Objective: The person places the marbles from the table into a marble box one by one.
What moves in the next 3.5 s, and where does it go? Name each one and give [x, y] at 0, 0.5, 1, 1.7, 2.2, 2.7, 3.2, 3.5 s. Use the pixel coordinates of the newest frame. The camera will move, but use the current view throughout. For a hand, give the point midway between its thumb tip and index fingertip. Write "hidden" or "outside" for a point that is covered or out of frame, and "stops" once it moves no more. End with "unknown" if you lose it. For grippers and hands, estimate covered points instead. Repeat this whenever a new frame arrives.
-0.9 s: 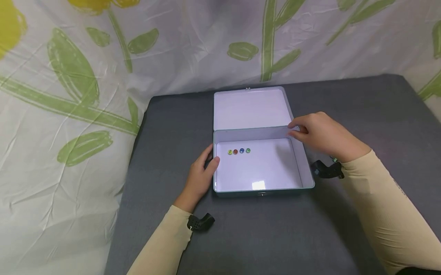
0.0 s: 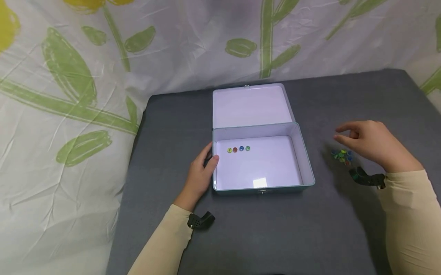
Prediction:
blue glass marble: [333, 153] [333, 153] [332, 151] [322, 138] [303, 127] [280, 123] [252, 127] [238, 133]
right hand: [329, 135] [327, 148] [325, 152] [316, 139] [299, 131] [277, 127] [250, 131] [236, 137]

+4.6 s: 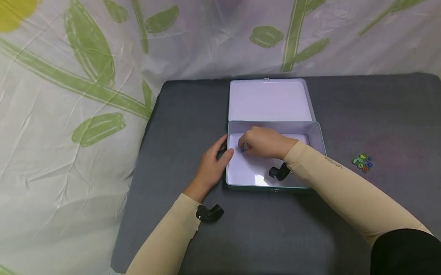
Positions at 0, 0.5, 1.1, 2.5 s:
right hand: [239, 152] [239, 153] [239, 151] [243, 140]

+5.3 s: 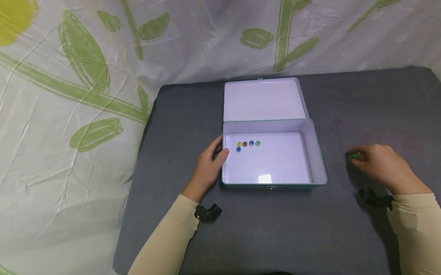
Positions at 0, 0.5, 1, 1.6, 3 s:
green glass marble: [349, 157] [343, 146] [331, 129] [301, 122] [242, 143]
right hand: [343, 157] [337, 147] [325, 132] [297, 127] [240, 145]

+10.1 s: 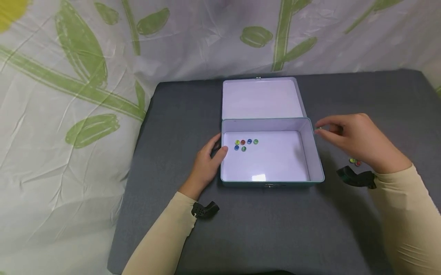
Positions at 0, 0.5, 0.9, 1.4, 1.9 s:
green glass marble: [316, 128] [292, 125] [274, 123] [253, 130] [249, 137]
right hand: [311, 132] [288, 128] [269, 127] [249, 134] [245, 139]

